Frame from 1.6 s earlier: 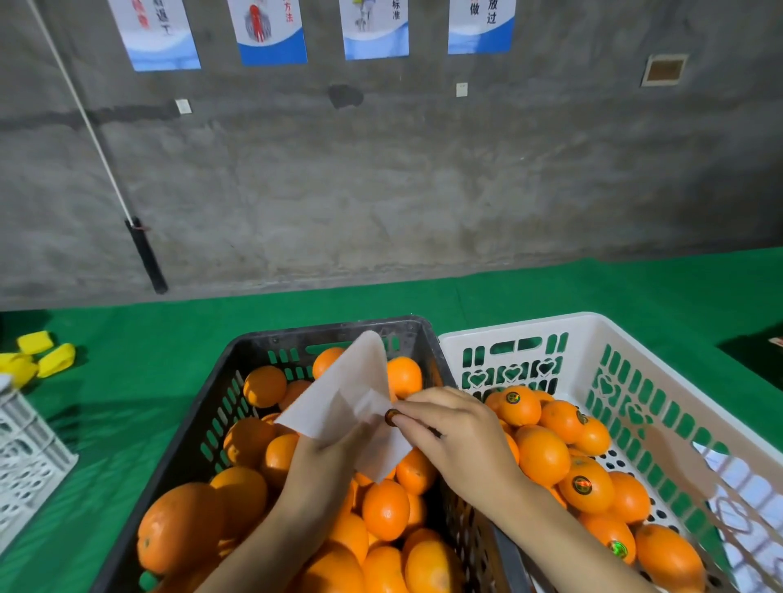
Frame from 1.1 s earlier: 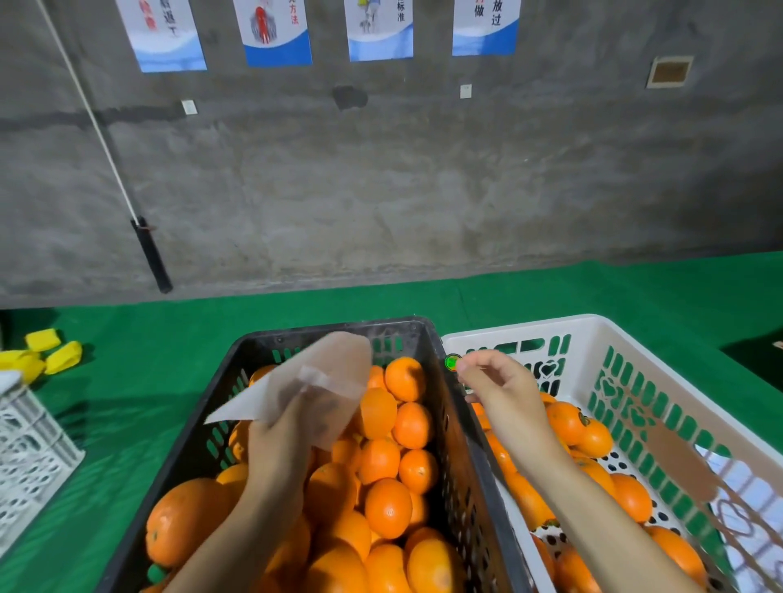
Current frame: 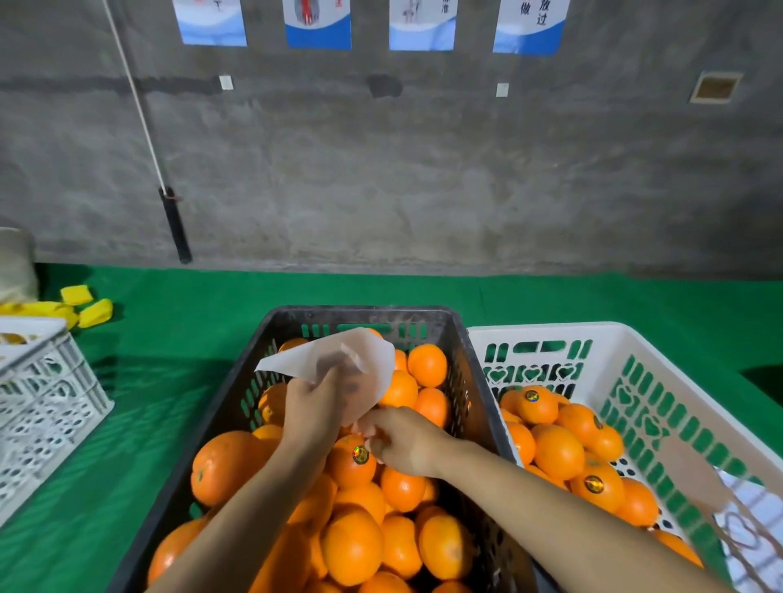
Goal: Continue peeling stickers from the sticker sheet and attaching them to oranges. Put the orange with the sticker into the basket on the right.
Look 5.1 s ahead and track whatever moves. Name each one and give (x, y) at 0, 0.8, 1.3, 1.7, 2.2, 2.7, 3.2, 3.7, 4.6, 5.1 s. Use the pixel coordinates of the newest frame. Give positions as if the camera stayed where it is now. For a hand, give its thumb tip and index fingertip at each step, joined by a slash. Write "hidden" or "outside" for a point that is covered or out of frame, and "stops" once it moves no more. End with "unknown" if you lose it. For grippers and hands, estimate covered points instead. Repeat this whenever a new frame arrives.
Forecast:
nearly empty white sticker backing sheet: (336, 366) (299, 352) (367, 355) (390, 380) (480, 433) outside outside outside outside outside
small orange: (351, 461) (402, 392) (521, 400) hidden hidden hidden hidden hidden hidden hidden
round holographic sticker: (361, 454) (411, 389) (528, 394) hidden hidden hidden hidden hidden hidden hidden
left hand: (342, 364)/(349, 367) (309, 349)/(301, 344) (367, 361)/(360, 346) (382, 371)/(389, 368) (441, 391)/(451, 368) outside outside outside outside outside
right hand: (368, 439)/(354, 421) (389, 424)/(394, 362) (504, 406)/(538, 385) (481, 347)/(483, 332) (533, 380)/(527, 377) outside outside outside outside outside

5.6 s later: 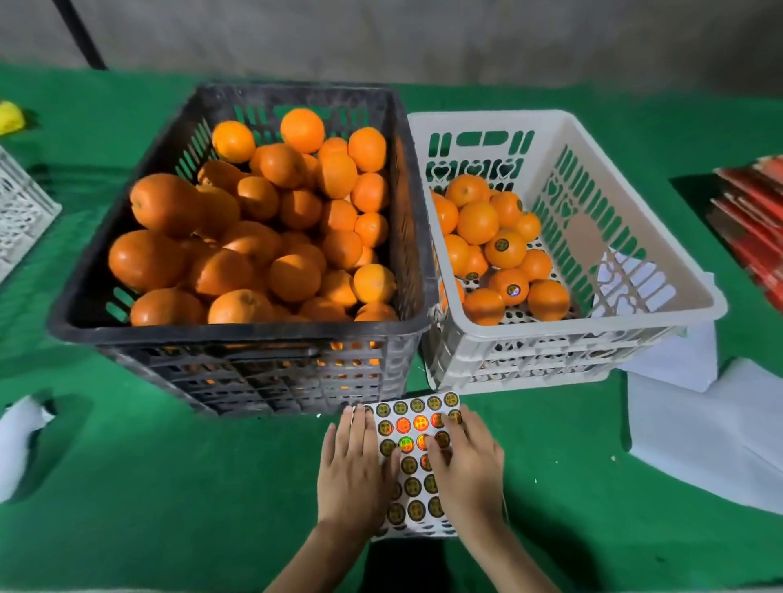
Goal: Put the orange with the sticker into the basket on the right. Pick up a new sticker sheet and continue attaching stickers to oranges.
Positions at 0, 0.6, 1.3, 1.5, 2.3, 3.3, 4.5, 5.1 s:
full sheet of round holographic stickers: (416, 462) (422, 470) (374, 266) (359, 228) (297, 124) (305, 149) (298, 140) (228, 85)
round holographic sticker: hidden hidden (340, 161) (325, 124) (299, 82) (324, 107) (356, 113) (296, 249)
left hand: (395, 453)/(362, 433) (412, 457)/(394, 417) (360, 192)/(362, 228) (343, 136)/(353, 173) (297, 77)/(325, 86) (306, 95)/(324, 114) (259, 97)/(262, 97) (218, 85)/(230, 93)
right hand: (428, 444)/(441, 421) (440, 427)/(450, 402) (421, 209)/(402, 182) (384, 162)/(382, 154) (314, 99)/(310, 87) (325, 108)/(333, 105) (364, 114)/(352, 111) (284, 245)/(287, 249)

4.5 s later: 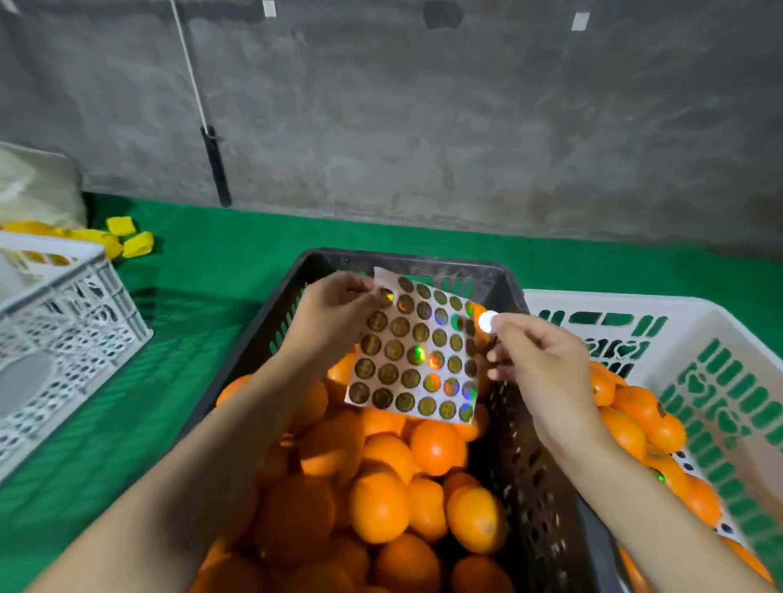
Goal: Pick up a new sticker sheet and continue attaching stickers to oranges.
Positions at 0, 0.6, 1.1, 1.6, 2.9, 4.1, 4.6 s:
full sheet of round holographic stickers: (416, 348) (353, 284) (369, 281) (380, 278) (378, 296) (439, 366) (428, 365)
round orange: (379, 504) (379, 504) (379, 504) (373, 500) (561, 369) stops
round holographic sticker: (488, 322) (389, 472) (380, 480) (378, 474) hidden hidden hidden
left hand: (376, 291)/(380, 293) (336, 276)/(346, 284) (363, 275)/(369, 280) (386, 282)/(387, 291) (384, 287)/(394, 287) (426, 308)/(430, 337) (427, 313)/(438, 341)
right hand: (497, 322)/(484, 321) (375, 468)/(376, 466) (385, 488)/(376, 482) (383, 542)/(394, 470) (433, 334)/(431, 338) (439, 347)/(434, 351) (437, 344)/(437, 334)

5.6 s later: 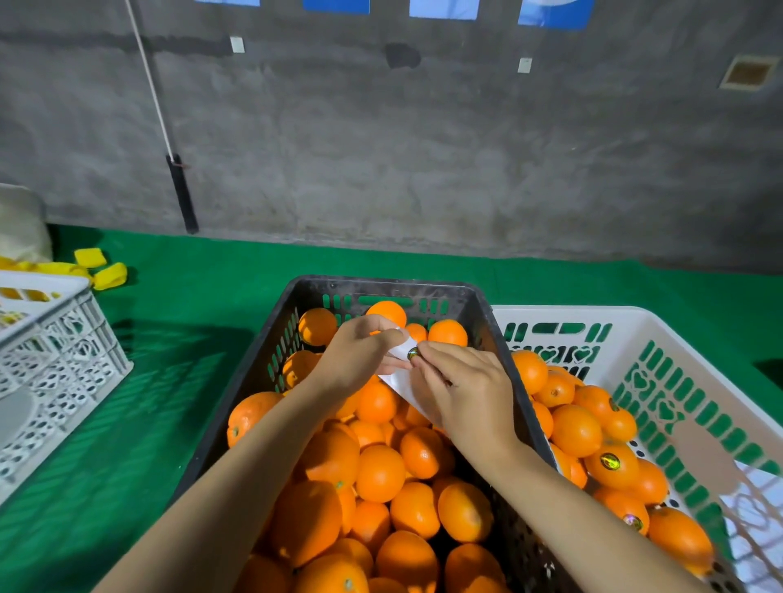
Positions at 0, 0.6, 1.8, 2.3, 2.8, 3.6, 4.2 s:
full sheet of round holographic stickers: (401, 367) (393, 357) (383, 363) (379, 328) (385, 323) (409, 322) (437, 364)
large orange: (330, 459) (330, 459) hidden (347, 453) (514, 325) (570, 386) (570, 386)
round holographic sticker: (415, 355) (418, 350) hidden (363, 440) (522, 322) (585, 386) (585, 386)
left hand: (404, 327)/(406, 331) (384, 314)/(388, 321) (362, 309)/(359, 307) (339, 294)/(342, 306) (332, 302)/(346, 307) (394, 309)/(403, 322) (434, 343)/(446, 349)
right hand: (422, 366)/(423, 347) (407, 369)/(407, 367) unknown

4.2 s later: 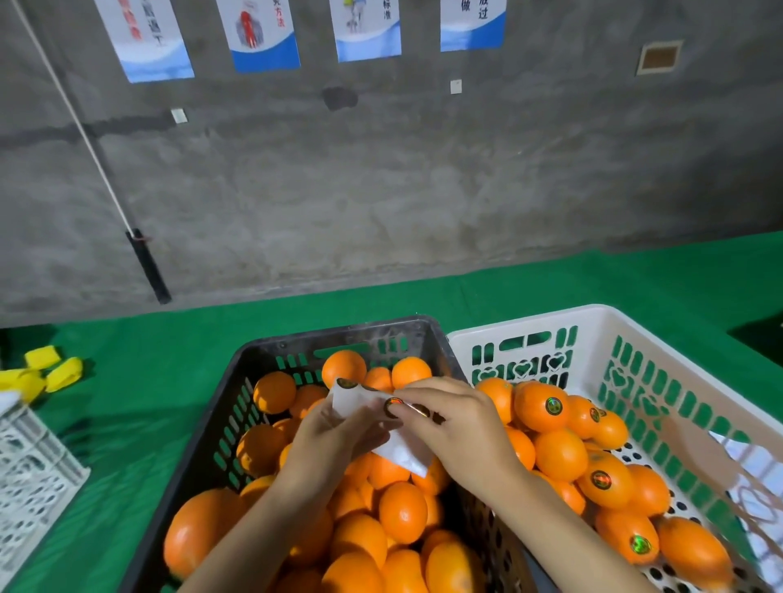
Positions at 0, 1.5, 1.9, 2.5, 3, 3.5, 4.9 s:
full sheet of round holographic stickers: (385, 422) (340, 414) (341, 413) (319, 396) (322, 398) (325, 403) (312, 394)
round orange: (358, 540) (358, 540) (358, 540) (341, 518) (514, 367) hidden (537, 396)
round holographic sticker: (394, 406) (356, 569) (356, 569) (353, 500) (519, 361) hidden (537, 383)
left hand: (378, 400)/(394, 402) (316, 381)/(294, 367) (316, 379)/(292, 367) (281, 369)/(281, 366) (292, 369)/(294, 368) (298, 372)/(292, 366) (296, 376)/(298, 364)
right hand: (397, 408)/(393, 389) (350, 560)/(339, 545) (348, 537)/(341, 529) (350, 554)/(354, 493) (494, 385)/(522, 344) (518, 378)/(517, 354) (400, 401)/(391, 400)

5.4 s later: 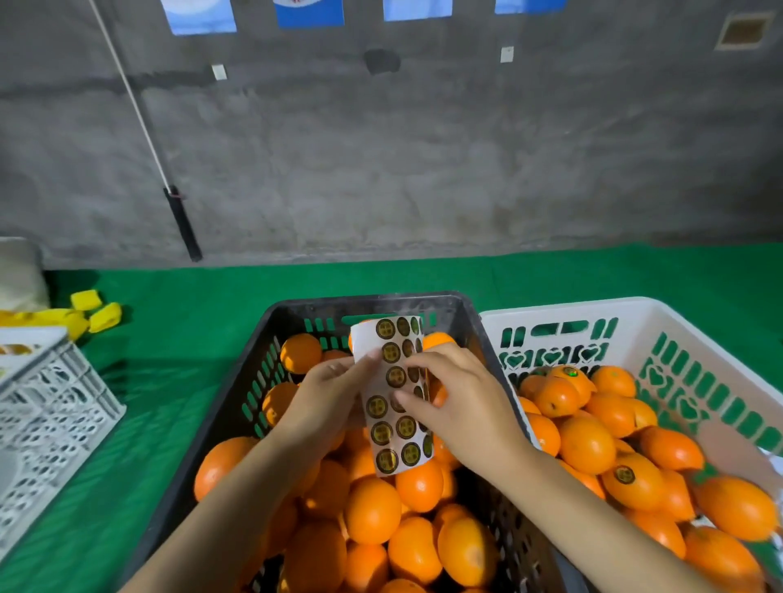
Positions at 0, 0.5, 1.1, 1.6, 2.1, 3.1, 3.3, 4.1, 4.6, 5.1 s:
full sheet of round holographic stickers: (394, 391) (403, 396) (388, 373) (376, 346) (380, 368) (314, 356) (312, 355) (322, 331) (376, 362) (372, 358)
round orange: (325, 488) (325, 488) (325, 488) (325, 488) (325, 488) (325, 488) (295, 463) (536, 331) (527, 348) (513, 371)
round holographic sticker: hidden hidden (404, 382) (413, 370) (368, 402) (292, 455) (293, 454) (548, 325) hidden hidden
left hand: (375, 353)/(396, 370) (391, 363)/(412, 379) (393, 357)/(403, 373) (401, 353)/(415, 358) (381, 343)/(388, 353) (291, 332)/(290, 332) (291, 333)/(288, 331) (311, 329)/(326, 327) (364, 353)/(374, 341) (381, 341)/(391, 357)
right hand: (397, 388)/(399, 353) (405, 383)/(410, 356) (418, 383)/(416, 364) (428, 378)/(421, 354) (426, 379)/(418, 372) (295, 446)/(304, 418) (289, 492)/(289, 414) (511, 349)/(552, 314) (502, 327)/(497, 316) (423, 379)/(417, 348)

